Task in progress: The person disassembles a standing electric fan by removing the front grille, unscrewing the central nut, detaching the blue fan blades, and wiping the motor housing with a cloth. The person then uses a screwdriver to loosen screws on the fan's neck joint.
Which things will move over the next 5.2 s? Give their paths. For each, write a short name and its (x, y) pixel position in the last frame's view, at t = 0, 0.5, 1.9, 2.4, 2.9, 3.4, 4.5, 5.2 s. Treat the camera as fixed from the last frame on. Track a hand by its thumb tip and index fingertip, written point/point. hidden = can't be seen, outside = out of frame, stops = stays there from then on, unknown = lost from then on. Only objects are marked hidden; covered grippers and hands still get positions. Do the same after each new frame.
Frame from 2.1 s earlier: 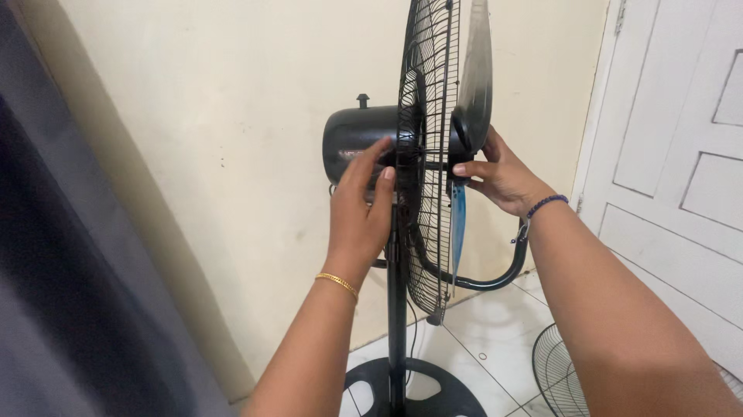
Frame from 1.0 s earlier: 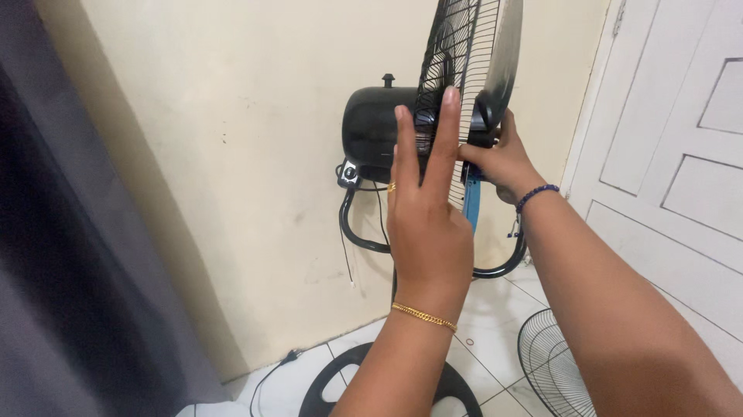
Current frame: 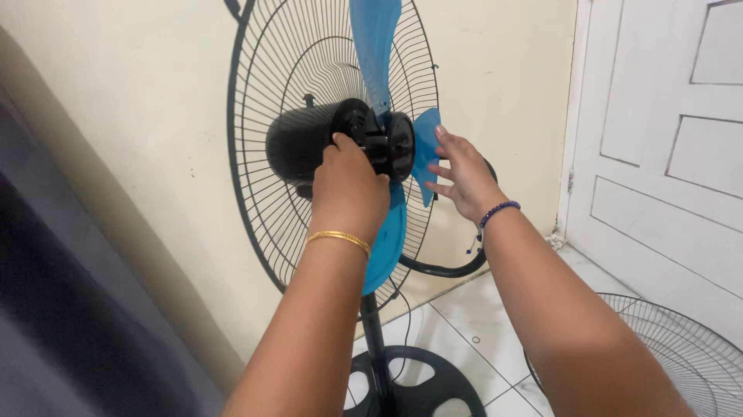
blue fan blades: (391, 146) (415, 137) (435, 131) (441, 131) (433, 132) (425, 141) (650, 233) (677, 348)
black standing fan with rear grille: (325, 141) (318, 148) (322, 143) (328, 145) (326, 145) (327, 141) (373, 154) (373, 154)
left hand: (384, 175)/(336, 132) (402, 168)/(373, 143) (417, 163)/(370, 152) (423, 162)/(379, 157) (409, 153)/(372, 145) (385, 138)/(360, 131) (569, 252)/(545, 248) (616, 381)/(607, 375)
right hand: (438, 127)/(440, 136) (399, 171)/(388, 118) (404, 169)/(394, 128) (414, 164)/(399, 125) (410, 196)/(413, 110) (393, 190)/(419, 106) (621, 265)/(654, 213) (721, 404)/outside

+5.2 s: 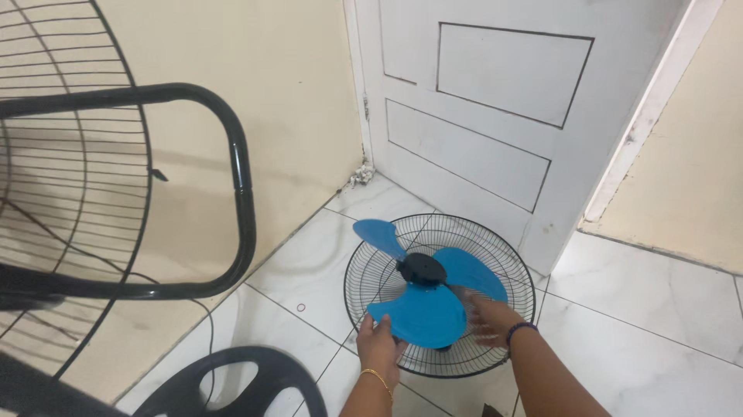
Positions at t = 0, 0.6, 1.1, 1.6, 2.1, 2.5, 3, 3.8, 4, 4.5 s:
blue fan blades: (423, 273) (438, 261) (421, 274) (379, 355) stops
black standing fan with rear grille: (35, 208) (35, 208) (35, 208) (35, 208) (35, 208) (35, 208) (0, 100) outside outside outside
left hand: (386, 316)/(383, 309) (397, 358)/(386, 348) (374, 357)/(375, 344) (220, 321)/(233, 298) outside unknown
right hand: (468, 295)/(477, 314) (448, 313)/(447, 306) (426, 318)/(429, 319) (367, 265)/(366, 258) (8, 195)/(38, 161) (61, 164)/(157, 147) (164, 242)/(178, 221) (165, 253)/(173, 240) (165, 252)/(173, 237) (168, 250)/(176, 231)

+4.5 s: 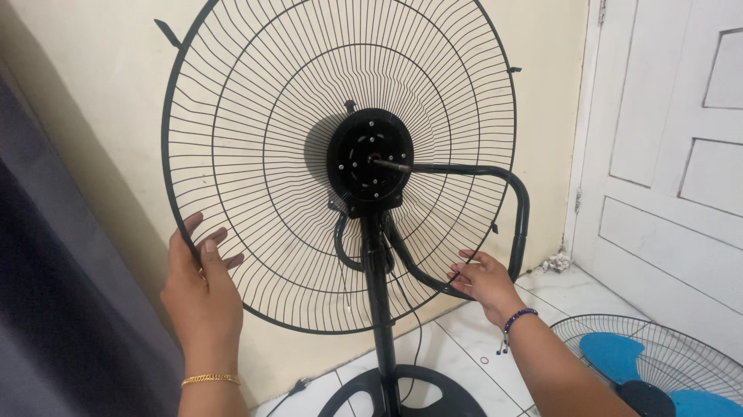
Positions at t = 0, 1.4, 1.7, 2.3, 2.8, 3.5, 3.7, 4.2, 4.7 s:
black standing fan with rear grille: (368, 159) (344, 154) stops
green cloth: hidden hidden hidden outside outside outside (588, 371) (440, 324) (432, 327)
left hand: (204, 243)/(200, 218) (279, 262)/(199, 229) (417, 296)/(417, 261) (513, 353)/(488, 318) outside outside/(561, 393) (564, 394)/(540, 351) (430, 310)/(425, 316) (379, 295)/(391, 305)
right hand: (460, 264)/(460, 255) (451, 269)/(449, 266) (471, 258)/(457, 262) (581, 274)/(535, 282) outside outside (619, 357)/(602, 353) (528, 300)/(514, 278) (495, 291)/(485, 280)

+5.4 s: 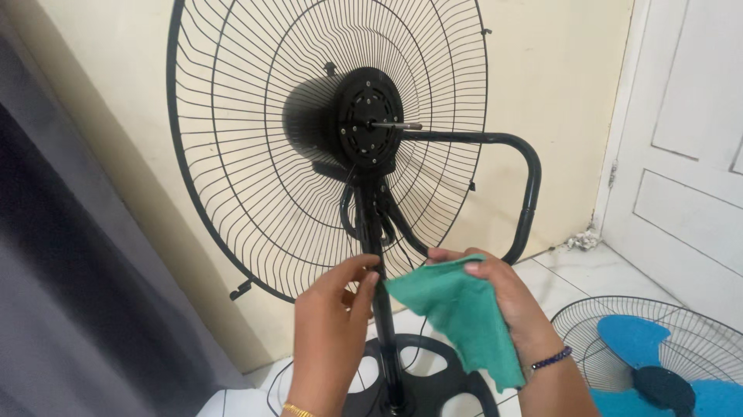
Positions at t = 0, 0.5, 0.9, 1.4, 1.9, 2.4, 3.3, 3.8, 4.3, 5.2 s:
black standing fan with rear grille: (354, 120) (354, 120) (374, 117) (377, 114) (381, 115) (383, 111) (430, 104) (428, 105) (407, 104) (382, 114)
green cloth: (462, 310) (453, 272) (372, 150) (306, 201) (370, 270) (404, 254) (444, 246) (441, 243) (416, 249) (553, 238)
left hand: (377, 274)/(374, 254) (264, 263)/(183, 211) (294, 278)/(239, 210) (281, 277)/(232, 217) (286, 277)/(235, 212) (390, 285)/(333, 203) (481, 300)/(451, 220) (473, 290)/(439, 220) (413, 280)/(374, 236) (262, 271)/(248, 246)
right hand: (471, 266)/(451, 266) (468, 251)/(465, 234) (404, 145)/(404, 107) (336, 215)/(309, 195) (408, 271)/(382, 255) (427, 252)/(419, 238) (469, 248)/(470, 241) (475, 256)/(478, 246) (442, 260)/(444, 254) (568, 216)/(567, 221)

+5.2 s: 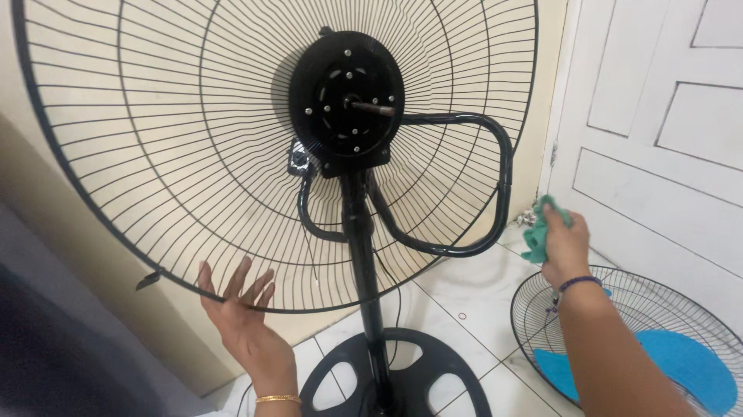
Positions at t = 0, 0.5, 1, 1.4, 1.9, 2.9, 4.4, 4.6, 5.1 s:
black standing fan with rear grille: (346, 102) (322, 107) (307, 113) (280, 114) (283, 118) (290, 110) (335, 116) (323, 116) (306, 116)
green cloth: (541, 229) (527, 260) (573, 302) (560, 339) (547, 350) (561, 327) (537, 361) (550, 343) (556, 340)
left hand: (228, 298)/(206, 266) (376, 308)/(340, 278) (361, 293)/(324, 260) (337, 296)/(312, 269) (362, 309)/(303, 269) (329, 316)/(298, 293) (278, 308)/(294, 289) (272, 312)/(293, 290) (314, 291)/(305, 279)
right hand: (545, 202)/(544, 208) (513, 236)/(501, 234) (532, 301)/(508, 285) (525, 365)/(484, 343) (515, 376)/(473, 355) (520, 340)/(490, 324) (517, 396)/(482, 377) (519, 369)/(487, 350) (522, 361)/(488, 344)

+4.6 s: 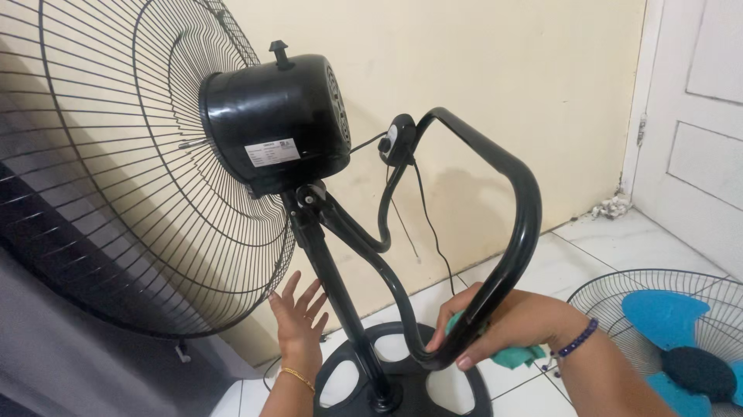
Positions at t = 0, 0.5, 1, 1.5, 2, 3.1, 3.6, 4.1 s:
black standing fan with rear grille: (269, 124) (280, 120) (282, 124) (284, 123) (283, 128) (311, 110) (304, 104) (302, 111)
green cloth: (505, 350) (513, 348) (513, 348) (513, 352) (563, 355) outside stops
left hand: (269, 293)/(299, 275) (306, 277)/(309, 265) (297, 273)/(305, 259) (317, 260)/(312, 247) (346, 241)/(314, 239) (357, 235)/(318, 235) (348, 246)/(327, 241) (354, 273)/(330, 259)
right hand: (461, 373)/(437, 349) (471, 365)/(445, 343) (470, 366)/(445, 344) (469, 370)/(441, 346) (541, 337)/(533, 335) outside outside unknown

